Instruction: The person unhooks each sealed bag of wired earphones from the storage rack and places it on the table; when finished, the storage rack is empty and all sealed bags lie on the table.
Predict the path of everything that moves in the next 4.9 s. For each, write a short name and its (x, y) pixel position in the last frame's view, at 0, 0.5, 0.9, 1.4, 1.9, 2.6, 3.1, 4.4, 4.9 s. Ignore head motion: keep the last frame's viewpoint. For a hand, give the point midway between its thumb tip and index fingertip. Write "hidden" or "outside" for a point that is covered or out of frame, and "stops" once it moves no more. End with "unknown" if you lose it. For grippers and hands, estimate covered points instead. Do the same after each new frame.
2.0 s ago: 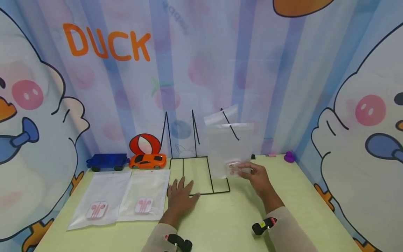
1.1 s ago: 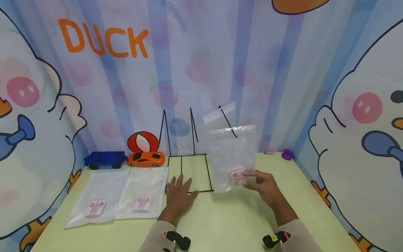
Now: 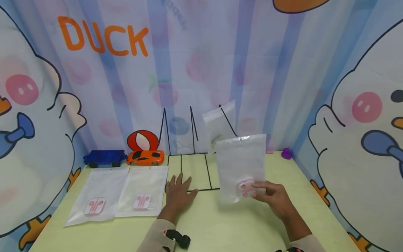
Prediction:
sealed white bag with pink earphones: (241, 169) (253, 176) (250, 181) (248, 185) stops
right hand: (248, 186) (258, 190) (257, 189) (256, 191) (257, 191) (261, 194) (261, 189) (236, 152) (232, 144)

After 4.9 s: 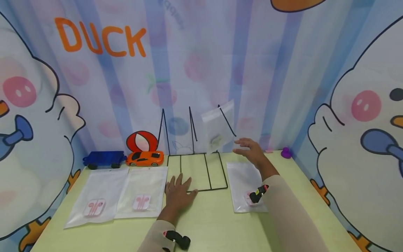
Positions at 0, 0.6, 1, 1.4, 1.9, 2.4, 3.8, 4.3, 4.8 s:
sealed white bag with dark gray earphones: (219, 127) (219, 127) (219, 127) (219, 127) (219, 128) (222, 130) (225, 140) (227, 145) (230, 152)
right hand: (231, 144) (229, 137) (227, 134) (226, 133) (225, 135) (224, 144) (229, 156) (231, 162) (234, 167)

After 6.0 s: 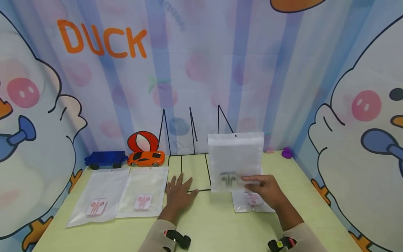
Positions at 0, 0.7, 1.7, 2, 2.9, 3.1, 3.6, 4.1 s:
sealed white bag with dark gray earphones: (236, 162) (243, 170) (266, 175) (269, 175) (283, 181) (285, 182) (285, 185) (284, 188)
right hand: (239, 179) (247, 187) (269, 188) (273, 186) (290, 185) (293, 186) (292, 189) (293, 191)

